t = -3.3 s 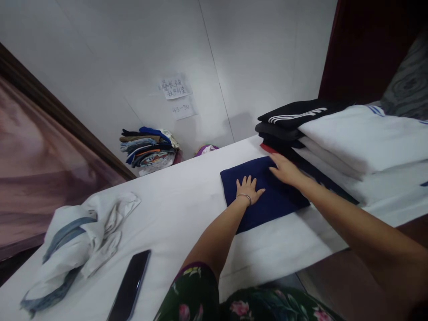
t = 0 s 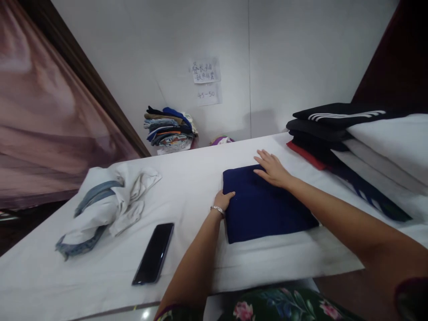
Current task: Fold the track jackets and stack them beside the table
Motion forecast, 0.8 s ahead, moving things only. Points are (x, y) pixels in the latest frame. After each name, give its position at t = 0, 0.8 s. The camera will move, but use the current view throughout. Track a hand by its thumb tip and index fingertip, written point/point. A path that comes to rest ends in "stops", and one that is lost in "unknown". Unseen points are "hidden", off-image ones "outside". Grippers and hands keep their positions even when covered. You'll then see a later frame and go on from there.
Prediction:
right hand: (257, 172)/(254, 160) (275, 175)/(274, 168)

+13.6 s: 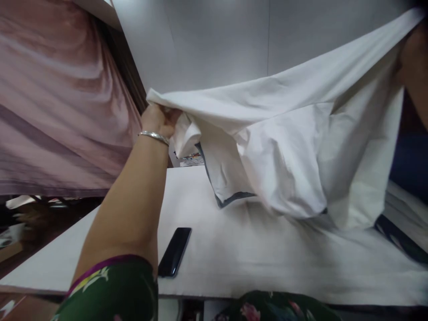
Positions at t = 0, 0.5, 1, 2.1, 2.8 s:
white jacket with denim trim: (288, 152) (276, 186) (267, 212) (258, 213) (257, 209)

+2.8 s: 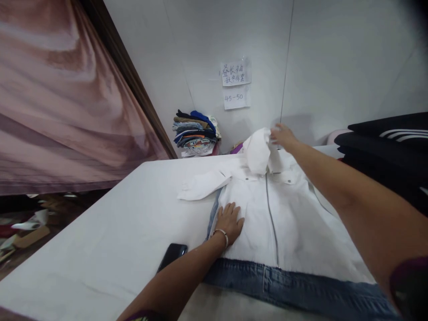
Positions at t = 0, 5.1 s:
left hand: (243, 219)/(240, 209) (221, 172)/(218, 170)
right hand: (267, 137)/(266, 137) (316, 177)/(325, 175)

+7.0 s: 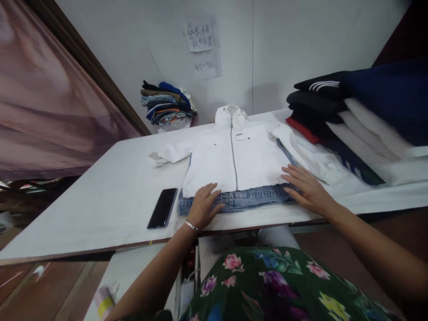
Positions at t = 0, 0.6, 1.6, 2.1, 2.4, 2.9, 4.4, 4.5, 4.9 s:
white jacket with denim trim: (234, 165) (232, 168) (232, 168) (232, 168) (232, 168) (232, 168) hidden (236, 163) (236, 155)
left hand: (220, 204)/(220, 191) (219, 185)/(219, 179) (191, 159)/(187, 158) (201, 147)/(196, 143) (203, 151)/(195, 149) unknown
right hand: (286, 190)/(278, 178) (273, 183)/(267, 172) (270, 176)/(270, 166) (249, 153)/(250, 144) (253, 139)/(257, 134) (253, 145)/(256, 140) unknown

